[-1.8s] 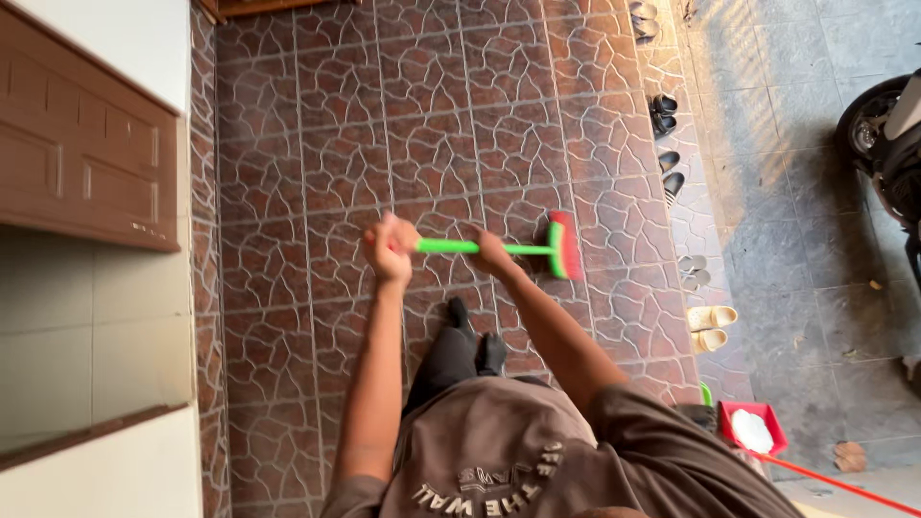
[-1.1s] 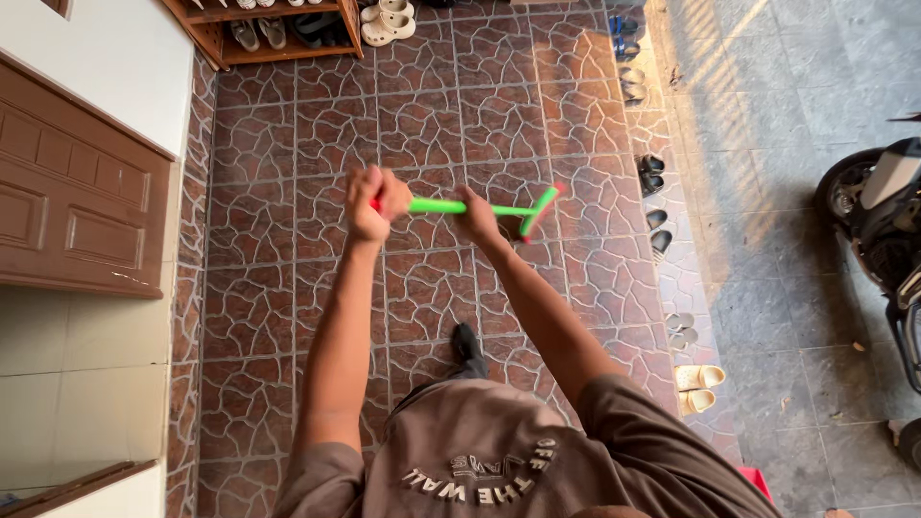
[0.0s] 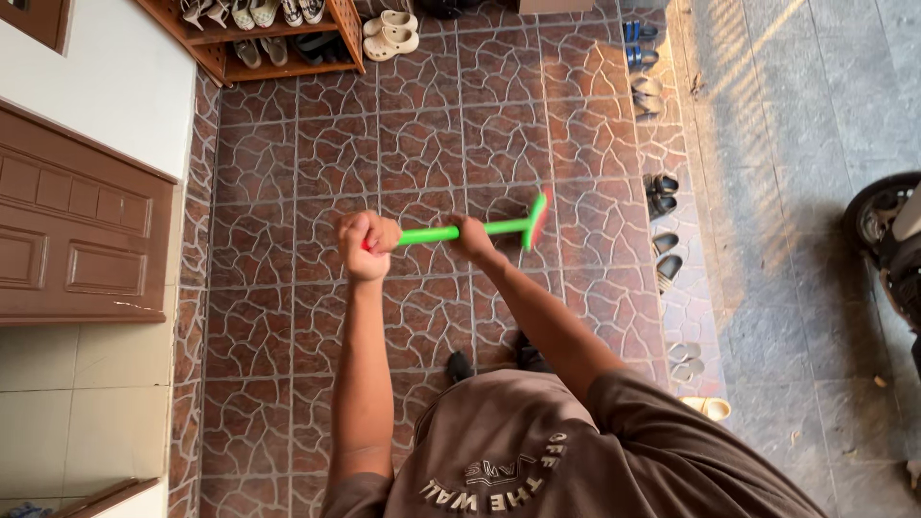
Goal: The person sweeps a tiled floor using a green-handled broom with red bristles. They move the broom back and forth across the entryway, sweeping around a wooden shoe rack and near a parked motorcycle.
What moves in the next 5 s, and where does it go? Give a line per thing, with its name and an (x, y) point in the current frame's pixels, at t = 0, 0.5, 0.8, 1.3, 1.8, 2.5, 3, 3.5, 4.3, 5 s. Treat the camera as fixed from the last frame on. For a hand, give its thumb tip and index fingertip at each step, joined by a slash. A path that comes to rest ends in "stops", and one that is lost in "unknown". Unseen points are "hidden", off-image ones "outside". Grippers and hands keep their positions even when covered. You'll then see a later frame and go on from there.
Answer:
green-handled broom with red bristles: (460, 230) (588, 240) (485, 174) (560, 219) (491, 107) (599, 144) (507, 66) (603, 95) (549, 51) outside
left hand: (362, 220)/(366, 246) (496, 210)/(496, 238) (383, 172)/(392, 202) (491, 172)/(490, 196) (400, 53)/(418, 104) (530, 101)/(523, 127) outside/(443, 15) (538, 42)/(532, 72) outside outside
right hand: (441, 227)/(444, 221) (560, 234)/(560, 227) (467, 184)/(457, 176) (537, 219)/(531, 214) (466, 143)/(476, 107) (578, 159)/(578, 141) (486, 91)/(482, 84) (587, 115)/(579, 95) (527, 82)/(524, 62) outside

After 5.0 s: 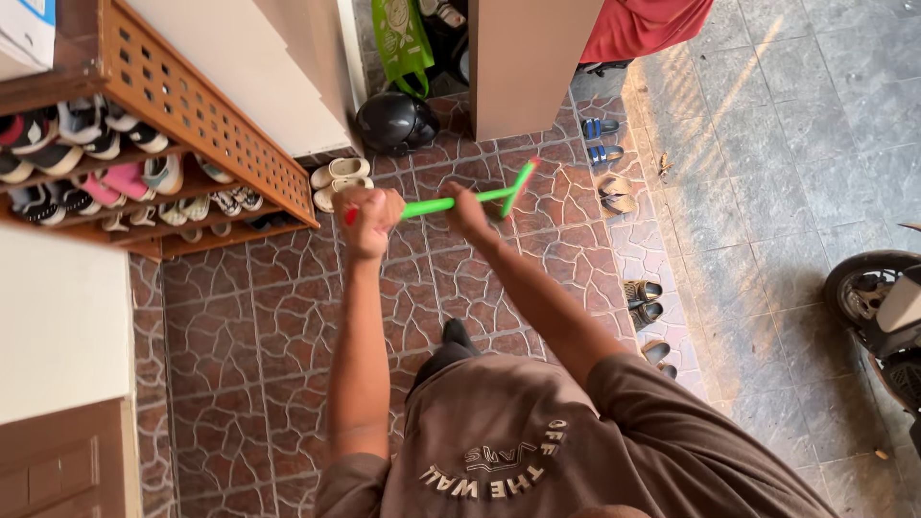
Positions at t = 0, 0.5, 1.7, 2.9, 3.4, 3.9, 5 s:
green-handled broom with red bristles: (446, 203) (515, 227) (547, 193) (543, 212) (515, 204) (492, 132) (479, 137)
left hand: (375, 197)/(372, 230) (465, 194)/(457, 221) (470, 170)/(463, 201) (488, 139)/(463, 159) (479, 126)/(452, 144) (426, 47)/(404, 78) (432, 41)/(410, 72)
right hand: (448, 203)/(439, 193) (510, 225)/(506, 205) (532, 198)/(532, 187) (538, 214)/(546, 199) (512, 203)/(517, 187) (497, 145)/(503, 128) (480, 143)/(487, 125)

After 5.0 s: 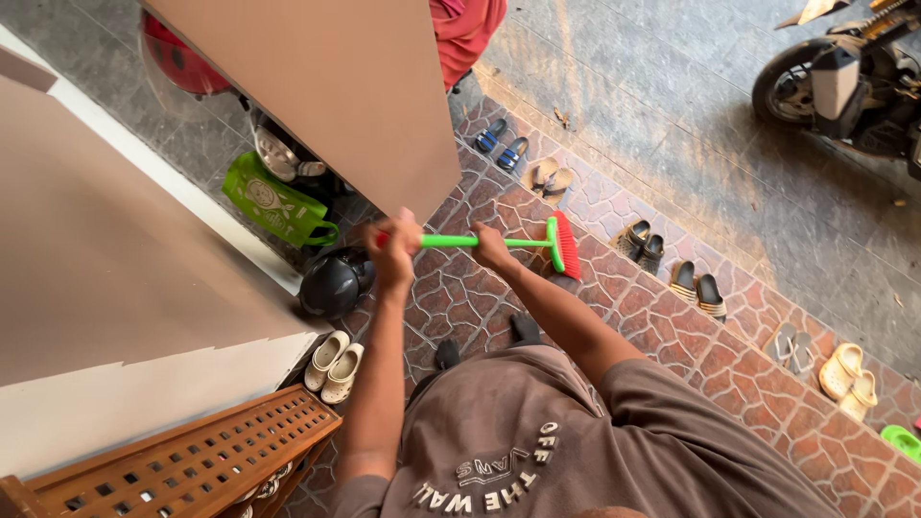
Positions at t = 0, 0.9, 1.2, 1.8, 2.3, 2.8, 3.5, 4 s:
green-handled broom with red bristles: (478, 242) (496, 241) (515, 211) (453, 232) (531, 226) (488, 262) (491, 243) (573, 262)
left hand: (400, 210)/(399, 245) (430, 227)/(429, 258) (425, 218)/(430, 249) (394, 217)/(393, 247) (455, 255)/(462, 282) (415, 275)/(426, 303) (425, 274)/(432, 306) (514, 285)/(520, 311)
right hand: (473, 240)/(467, 222) (487, 241)/(480, 230) (509, 216)/(507, 207) (451, 240)/(445, 230) (516, 234)/(509, 229) (475, 275)/(464, 270) (481, 254)/(468, 246) (552, 267)/(546, 266)

